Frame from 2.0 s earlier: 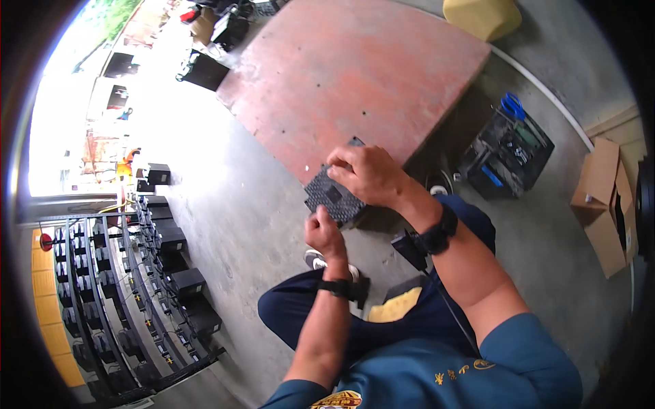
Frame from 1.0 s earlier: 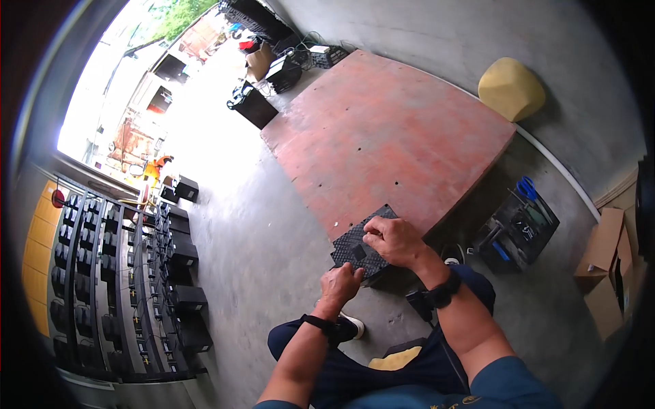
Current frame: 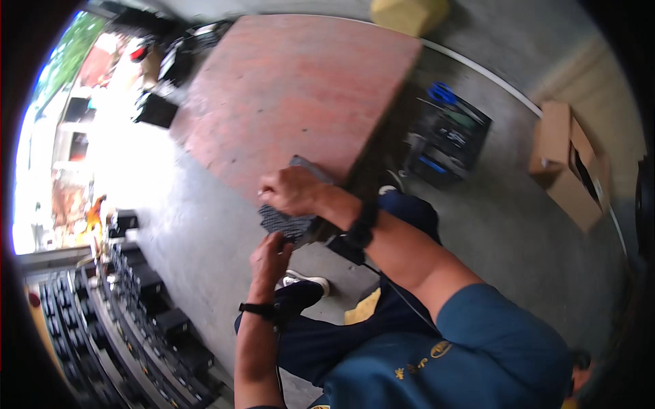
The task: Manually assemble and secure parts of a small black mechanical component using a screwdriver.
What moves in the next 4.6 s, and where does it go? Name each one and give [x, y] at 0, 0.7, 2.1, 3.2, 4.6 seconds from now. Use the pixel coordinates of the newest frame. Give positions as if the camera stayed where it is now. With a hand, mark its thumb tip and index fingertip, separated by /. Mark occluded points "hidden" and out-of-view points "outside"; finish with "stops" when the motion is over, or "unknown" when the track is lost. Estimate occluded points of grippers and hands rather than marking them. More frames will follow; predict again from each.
left hand: [291, 244]/[281, 236] [289, 242]/[278, 241] [289, 243]/[276, 242] [284, 255]/[277, 240] [222, 210]/[223, 208]
right hand: [264, 197]/[267, 192] [263, 193]/[266, 190] [266, 192]/[270, 187] [276, 223]/[270, 214] [297, 245]/[282, 239]

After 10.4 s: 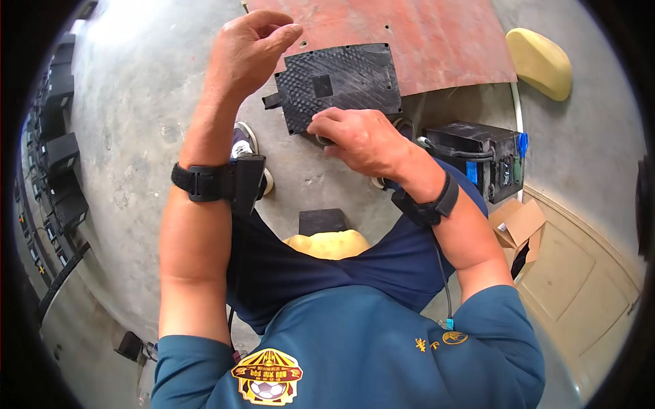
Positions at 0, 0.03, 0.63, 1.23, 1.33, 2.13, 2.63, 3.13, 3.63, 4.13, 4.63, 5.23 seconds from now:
left hand: [297, 27]/[290, 23] [298, 27]/[291, 24] [294, 28]/[289, 24] [279, 28]/[277, 26] [277, 27]/[275, 26] [276, 30]/[272, 26] [276, 29]/[272, 26] [280, 30]/[275, 27] [282, 31]/[279, 28] [289, 31]/[285, 27] stops
right hand: [328, 148]/[319, 128] [328, 148]/[318, 128] [329, 148]/[316, 131] [322, 143]/[312, 132] [322, 141]/[317, 131] [312, 136]/[311, 129] [312, 138]/[312, 124] [317, 136]/[314, 130] [322, 138]/[317, 131] [319, 145]/[319, 131] [318, 146]/[317, 131] [323, 144]/[315, 130]

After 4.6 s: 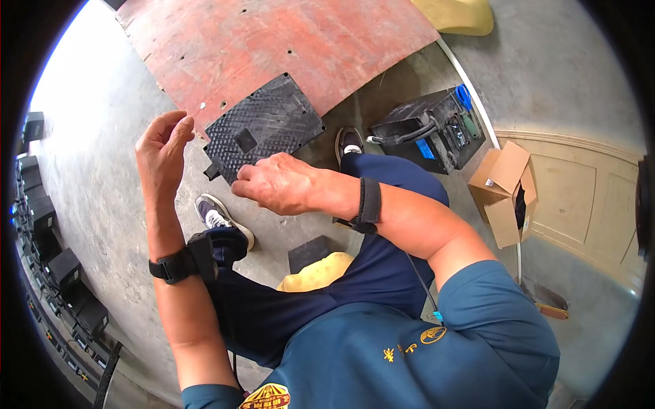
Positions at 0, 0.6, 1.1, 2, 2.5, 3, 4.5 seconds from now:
screwdriver with black and orange handle: hidden hidden [255, 189] [255, 189] [257, 191] [255, 191] [237, 180]
right hand: [255, 199]/[248, 187] [259, 195]/[247, 186] [265, 197]/[250, 183] [268, 199]/[251, 183] [266, 202]/[248, 188] [263, 200]/[248, 184] [277, 105]/[274, 91]

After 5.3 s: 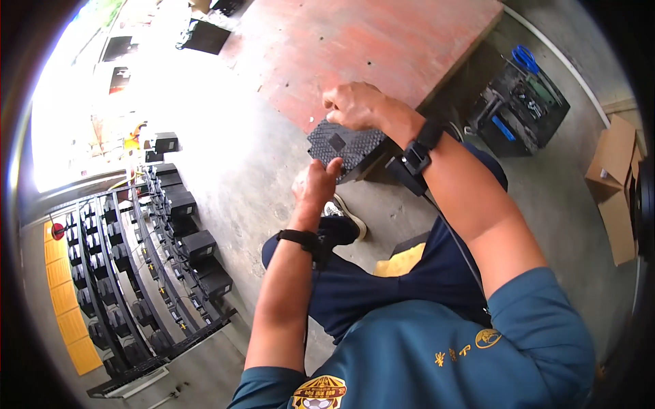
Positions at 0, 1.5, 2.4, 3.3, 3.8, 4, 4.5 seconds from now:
left hand: [338, 160]/[327, 175] [349, 166]/[333, 171] [344, 172]/[336, 170] [336, 191]/[327, 175] [247, 325]/[253, 325] [234, 325]/[242, 329] [151, 217]/[158, 220]
right hand: [332, 118]/[331, 106] [334, 124]/[334, 112] [335, 123]/[335, 112] [328, 116]/[329, 111] [249, 206]/[269, 195] [225, 163]/[242, 159] [173, 109]/[182, 108]

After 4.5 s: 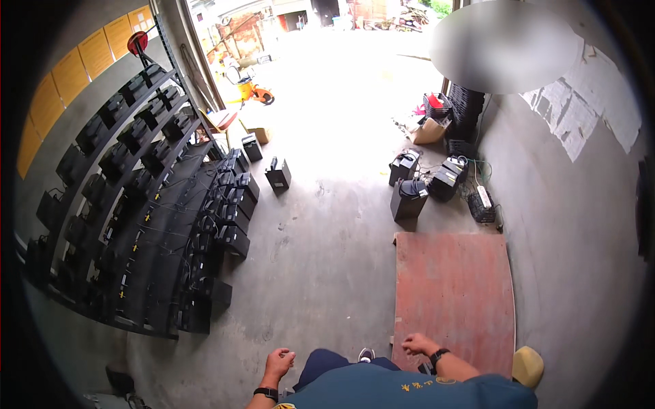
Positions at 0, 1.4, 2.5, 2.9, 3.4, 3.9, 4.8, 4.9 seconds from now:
left hand: [294, 356]/[289, 353] [291, 179]/[290, 184] [313, 93]/[312, 96] [325, 73]/[324, 75] [331, 71]/[330, 73] [338, 68]/[337, 69] stops
right hand: [401, 345]/[401, 346] [362, 128]/[363, 132] [380, 86]/[380, 88] [377, 79]/[377, 81] [384, 72]/[383, 74] stops

